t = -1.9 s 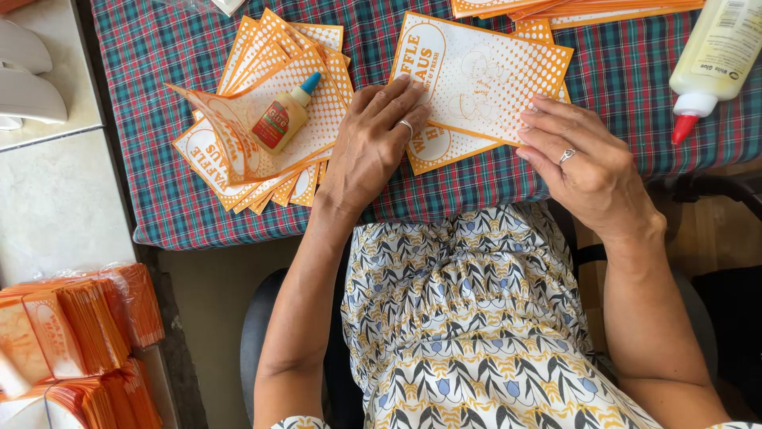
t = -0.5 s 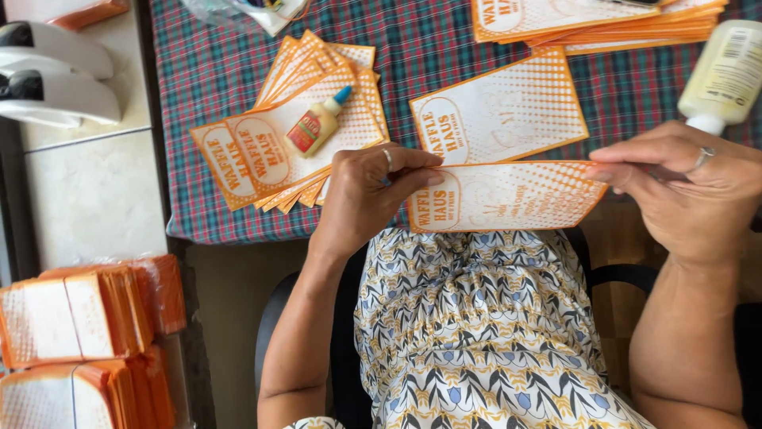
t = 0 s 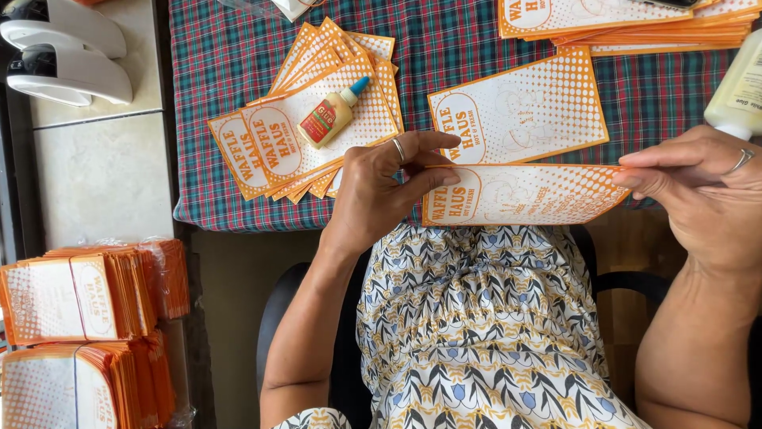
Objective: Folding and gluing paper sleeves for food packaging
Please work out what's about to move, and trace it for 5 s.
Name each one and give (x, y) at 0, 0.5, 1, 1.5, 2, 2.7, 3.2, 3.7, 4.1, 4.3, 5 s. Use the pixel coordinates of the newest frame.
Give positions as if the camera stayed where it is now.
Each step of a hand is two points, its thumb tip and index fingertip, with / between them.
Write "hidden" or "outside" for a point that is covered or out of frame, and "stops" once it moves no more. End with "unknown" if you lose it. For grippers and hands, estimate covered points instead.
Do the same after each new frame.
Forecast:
small glue bottle with blue cap: (330, 116) (330, 116) (330, 116) (330, 116) (330, 116) (330, 116) (330, 116) (284, 80) (184, 115) (282, 113) (299, 128)
orange and white paper sleeve: (522, 194) (548, 134) (507, 136) (506, 136) (503, 143) (503, 144) (500, 148) (503, 35) (302, 123) (301, 118) (322, 120)
orange and white paper sleeve: (519, 111) (519, 111) (519, 111) (519, 111) (519, 111) (519, 111) (519, 111) (519, 111) (519, 111) (519, 111) (502, 114)
left hand: (452, 175)/(453, 141) (438, 146)/(457, 134) (454, 200)/(451, 180) (506, 199)/(499, 163) (545, 226)/(550, 182) (440, 143)/(439, 103) (425, 128)/(415, 107) (283, 112)/(274, 89) (198, 151)/(178, 129) (283, 139)/(262, 114) (487, 170)/(481, 143)
right hand: (616, 170)/(634, 154) (647, 145)/(662, 148) (555, 201)/(560, 175) (566, 204)/(562, 179) (606, 131)/(577, 115) (542, 144)/(549, 99) (462, 227)/(476, 152) (477, 95)/(488, 135) (308, 193)/(296, 134) (321, 192)/(308, 130) (608, 141)/(586, 106)

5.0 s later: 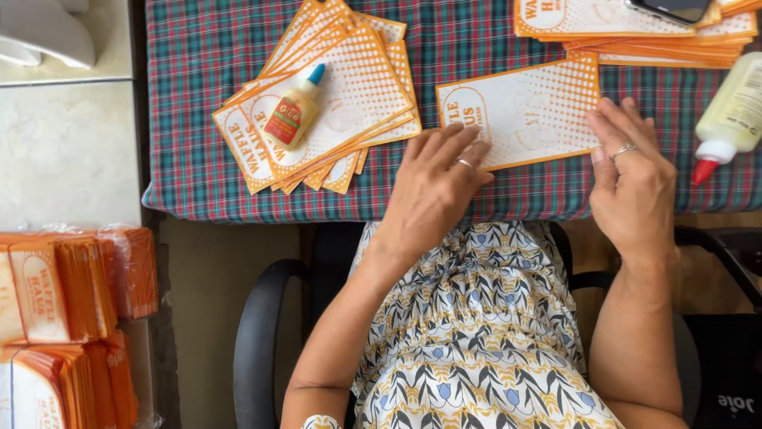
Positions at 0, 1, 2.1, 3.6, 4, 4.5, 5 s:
large glue bottle with red cap: (736, 112) (736, 112) (753, 111) (678, 164) (552, 181) (693, 134) (726, 124)
orange and white paper sleeve: (519, 116) (525, 138) (511, 108) (503, 104) (514, 99) (515, 99) (509, 100)
left hand: (492, 171)/(488, 144) (497, 138)/(478, 136) (563, 166)/(560, 97) (558, 167)/(550, 100) (570, 107)/(522, 151) (568, 118)/(549, 138) (568, 130)/(557, 127)
right hand: (606, 150)/(589, 114) (614, 163)/(579, 140) (740, 124)/outside (652, 177)/(720, 148) (532, 191)/(566, 183) (720, 142)/(735, 110) (571, 159)/(582, 144)

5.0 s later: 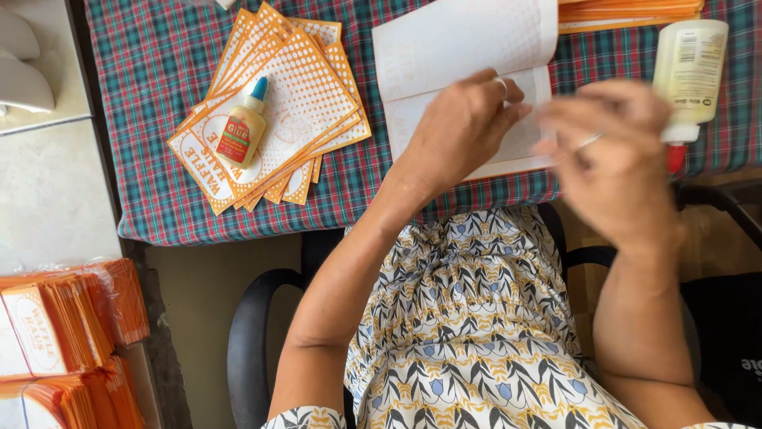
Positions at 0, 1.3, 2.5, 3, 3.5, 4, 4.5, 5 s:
small glue bottle with blue cap: (243, 127) (243, 127) (243, 127) (243, 127) (243, 127) (253, 117) (155, 107) (269, 118)
orange and white paper sleeve: (467, 81) (476, 121) (475, 121) (481, 122) (475, 125) (467, 175) (272, 117) (275, 121)
left hand: (525, 106)/(517, 104) (433, 181)/(445, 168) (464, 178)/(438, 173) (451, 122)/(465, 87) (458, 115)/(377, 85) (272, 127)/(219, 96) (186, 113)/(107, 104) (303, 118)/(260, 94)
right hand: (532, 137)/(542, 120) (543, 157)/(539, 158) (553, 164)/(542, 69) (554, 162)/(542, 70) (540, 167)/(524, 76) (501, 187)/(446, 184) (273, 190)/(248, 145) (512, 23)/outside

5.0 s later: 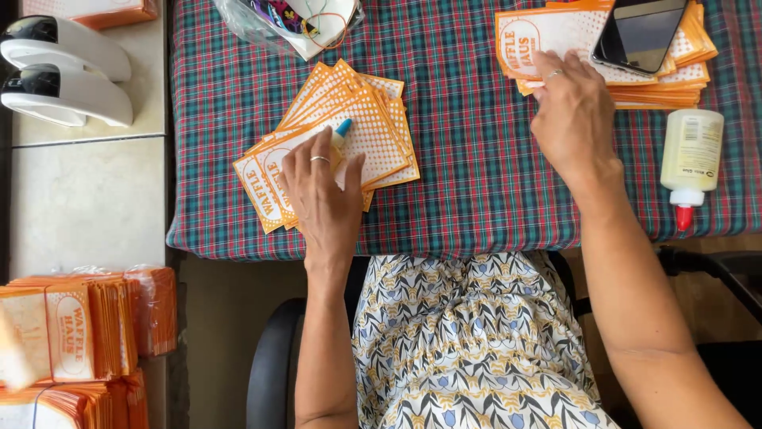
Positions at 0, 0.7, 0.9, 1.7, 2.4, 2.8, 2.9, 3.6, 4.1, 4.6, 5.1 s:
large glue bottle with red cap: (691, 158) (691, 158) (691, 158) (691, 158) (691, 158) (691, 158) (689, 155) (683, 141) (665, 121) (667, 180) (663, 194)
orange and white paper sleeve: (571, 44) (523, 171) (517, 174) (527, 170) (515, 176) (514, 173) (509, 174) (501, 172) (499, 162) (496, 168) (491, 167)
left hand: (359, 153)/(327, 130) (461, 166)/(468, 156) (508, 221)/(510, 193) (508, 214)/(499, 212) (566, 228)/(575, 208) (534, 200)/(541, 171) (540, 191)/(536, 155) (543, 195)/(533, 148) (547, 202)/(532, 144) (544, 202)/(528, 144) (522, 183)/(525, 143)
right hand: (540, 94)/(540, 49) (461, 216)/(461, 202) (564, 204)/(550, 191) (632, 194)/(618, 178) (579, 198)/(558, 163) (689, 166)/(737, 143) (686, 163)/(732, 139) (635, 157)/(696, 144) (617, 130)/(677, 128) (623, 189)/(682, 178) (621, 203)/(684, 197)

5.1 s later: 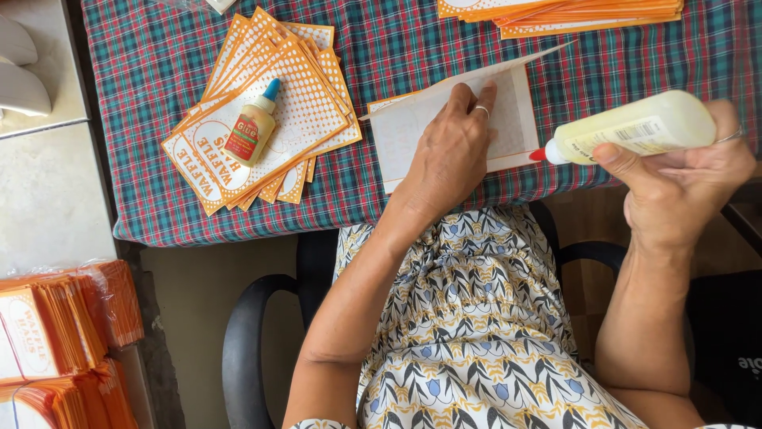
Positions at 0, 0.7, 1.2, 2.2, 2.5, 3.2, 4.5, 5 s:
large glue bottle with red cap: (631, 129) (452, 176) (676, 83) (666, 88) stops
orange and white paper sleeve: (450, 117) (450, 105) (456, 131) (454, 126) (455, 126) (455, 126) (456, 131) (459, 156)
left hand: (487, 132)/(487, 85) (467, 83)/(497, 102) (506, 221)/(515, 219) (411, 191)/(424, 178) (413, 194)/(426, 177) (420, 197)/(426, 180) (387, 133)/(375, 114) (310, 122)/(277, 97)
right hand: (593, 144)/(664, 129) (445, 185)/(483, 165) (673, 78)/(695, 59) (520, 156)/(521, 157) (521, 155)/(522, 155) (525, 153)/(523, 153) (527, 163)/(516, 77) (461, 211)/(429, 164)

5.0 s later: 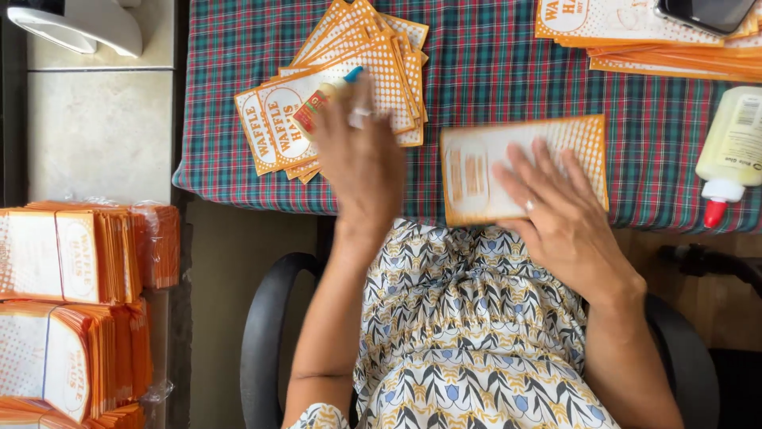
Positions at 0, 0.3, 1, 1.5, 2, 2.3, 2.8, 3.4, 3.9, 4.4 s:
small glue bottle with blue cap: (323, 105) (309, 81) (340, 102) (335, 108) stops
orange and white paper sleeve: (524, 170) (503, 123) (360, 106) stops
orange and white paper sleeve: (619, 15) (619, 15) outside (591, 81) (547, 155) (558, 145) (564, 149) (550, 135) (560, 133) (564, 142)
left hand: (386, 111)/(366, 80) (315, 94)/(282, 64) (370, 109)/(344, 78) (414, 114)/(411, 96) (524, 202)/(528, 175) (521, 188)/(518, 184) (539, 170)/(524, 162) (558, 186)/(568, 184) (547, 157)/(583, 130) (490, 151)/(495, 149)
right hand: (513, 224)/(498, 172) (533, 145)/(490, 124) (594, 68)/outside (575, 121)/(536, 116) (655, 192)/(635, 165) (666, 193)/(653, 167) (659, 202)/(616, 178) (749, 156)/outside (757, 159)/outside (509, 226)/(516, 195)

